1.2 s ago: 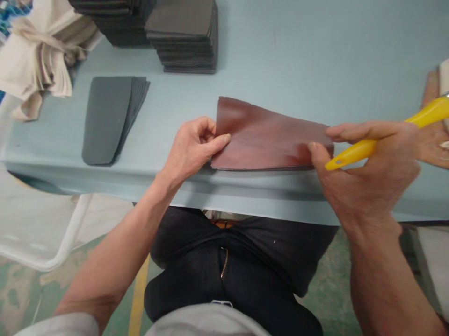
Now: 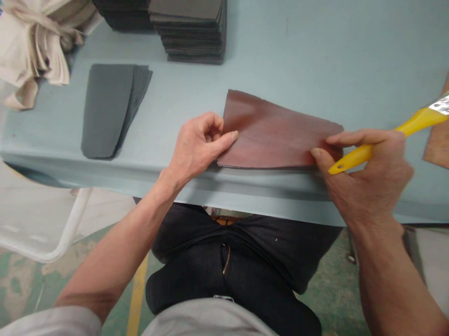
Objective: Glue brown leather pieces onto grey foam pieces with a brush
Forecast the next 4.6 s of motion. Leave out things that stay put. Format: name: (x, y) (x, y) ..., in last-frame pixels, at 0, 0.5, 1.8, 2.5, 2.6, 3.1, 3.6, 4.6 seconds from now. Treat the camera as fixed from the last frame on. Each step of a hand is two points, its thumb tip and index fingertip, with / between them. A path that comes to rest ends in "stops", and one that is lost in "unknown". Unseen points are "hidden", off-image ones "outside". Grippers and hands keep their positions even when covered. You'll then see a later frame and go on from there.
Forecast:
brown leather piece: (276, 135) (272, 136) (278, 135) (280, 137) (280, 137) (279, 138) (269, 131) (265, 128)
yellow-handled glue brush: (394, 136) (399, 126) (391, 121) (392, 122) (392, 121) (385, 120) (382, 121) (381, 113)
left hand: (235, 136)/(221, 141) (232, 136)/(217, 142) (257, 145)/(259, 131) (261, 156)/(258, 107) (260, 155)/(259, 108) (263, 151)/(262, 106) (287, 157)/(295, 124) (304, 165)/(302, 106)
right hand: (309, 152)/(336, 138) (314, 149)/(327, 142) (321, 141)/(323, 146) (318, 147)/(321, 148) (318, 146)/(321, 147) (317, 146)/(320, 148) (317, 145)/(317, 150) (312, 137)/(315, 134)

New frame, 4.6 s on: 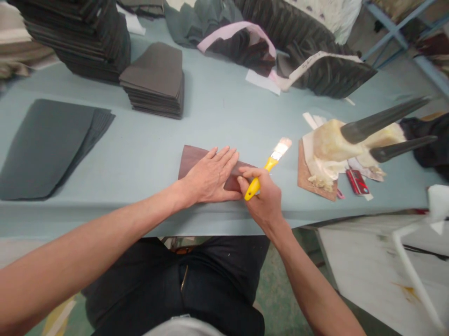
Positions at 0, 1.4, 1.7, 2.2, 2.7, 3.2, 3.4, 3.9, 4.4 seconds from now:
brown leather piece: (214, 170) (215, 172) (218, 169) (223, 166) (218, 159) (218, 160) (217, 160) (220, 160) (227, 161)
yellow-handled glue brush: (268, 168) (268, 175) (332, 205) (439, 227) (404, 187) (378, 172) (366, 166) (380, 175) (389, 178)
left hand: (242, 195)/(236, 156) (234, 188)/(238, 162) (232, 187)/(241, 162) (242, 190)/(263, 179) (229, 194)/(261, 182) (228, 196)/(259, 181) (227, 197)/(258, 181) (230, 195)/(260, 180) (243, 194)/(266, 178)
right hand: (241, 178)/(243, 176) (248, 184)/(248, 178) (296, 204)/(305, 203) outside/(418, 225) (435, 181)/(390, 182) (385, 161)/(364, 170) (369, 156)/(358, 174) (388, 164)/(368, 174) (401, 167)/(381, 176)

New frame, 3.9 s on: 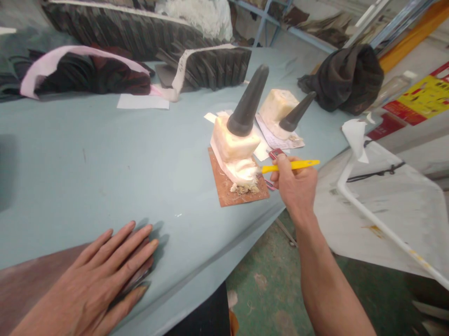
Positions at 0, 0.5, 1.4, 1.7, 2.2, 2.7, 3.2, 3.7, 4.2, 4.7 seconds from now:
brown leather piece: (60, 275) (56, 281) (49, 287) (47, 292) (87, 279) (85, 290) (64, 304) (86, 287) (65, 296) (74, 292)
yellow-handled glue brush: (282, 167) (290, 168) (294, 170) (305, 175) (251, 195) (173, 225) (50, 272) (94, 249) (96, 244) (110, 237)
left hand: (135, 286)/(157, 250) (144, 281)/(158, 247) (147, 286)/(162, 247) (145, 280)/(161, 246) (158, 302)/(162, 240) (105, 292)/(112, 245) (77, 294)/(80, 252) (66, 294)/(57, 251) (37, 306)/(32, 257) (39, 298)/(25, 258)
right hand: (280, 154)/(274, 167) (291, 154)/(284, 166) (297, 154)/(288, 166) (308, 159)/(299, 171) unknown

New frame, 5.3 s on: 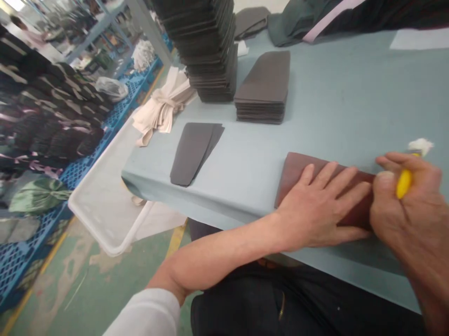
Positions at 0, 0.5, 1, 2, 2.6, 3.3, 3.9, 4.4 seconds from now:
brown leather piece: (330, 194) (325, 188) (333, 187) (342, 188) (351, 187) (359, 191) (299, 97) (285, 84)
yellow-handled glue brush: (410, 170) (407, 168) outside outside outside outside outside outside
left hand: (365, 223)/(366, 182) (357, 235)/(367, 183) (323, 214)/(315, 173) (328, 217)/(327, 170) (407, 183)/(378, 137) (370, 177)/(327, 172) (302, 78)/(266, 96) unknown
right hand: (379, 174)/(382, 153) (378, 174)/(379, 156) (446, 174)/(432, 156) outside outside outside (411, 187)/(408, 186) (394, 189)/(400, 187)

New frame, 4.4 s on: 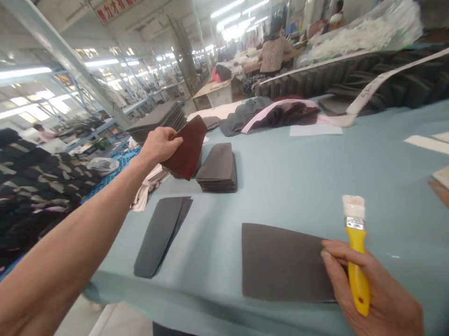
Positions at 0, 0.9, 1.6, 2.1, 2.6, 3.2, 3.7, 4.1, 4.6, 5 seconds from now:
brown leather piece: (225, 174) (221, 159) (216, 164) (219, 163) stops
yellow-handled glue brush: (357, 250) (360, 252) (356, 252) (357, 252) (359, 250) (368, 250) (347, 234) (283, 202) (257, 186) (252, 187)
right hand: (326, 256)/(331, 252) (330, 255)/(331, 254) (324, 256)/(328, 251) (325, 256)/(329, 254) (325, 253)/(329, 252) (335, 257)/(337, 255) (396, 234)/(351, 220) (275, 185)/(281, 197) (243, 172)/(252, 187) (239, 176)/(246, 194)

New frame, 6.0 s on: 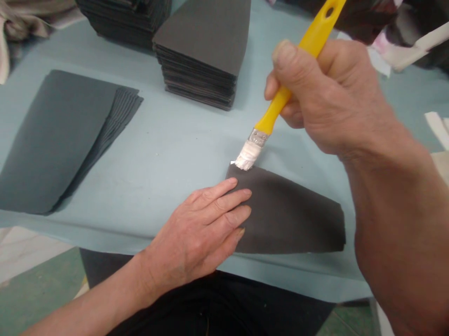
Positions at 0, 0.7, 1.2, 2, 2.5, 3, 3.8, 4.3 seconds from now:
yellow-handled glue brush: (288, 88) (304, 102) (337, 108) (405, 138) (444, 157) outside hidden (296, 262)
left hand: (238, 227)/(250, 213) (234, 225)/(251, 212) (230, 223)/(249, 211) (224, 218)/(261, 209) (223, 220)/(273, 212) (238, 228)/(252, 214) (229, 217)/(243, 215) (229, 219)/(244, 219)
right hand: (262, 52)/(267, 105) (278, 51)/(279, 115) (315, 79)/(305, 126) (377, 111)/(381, 155) (409, 132)/(412, 169) outside/(445, 208) unknown

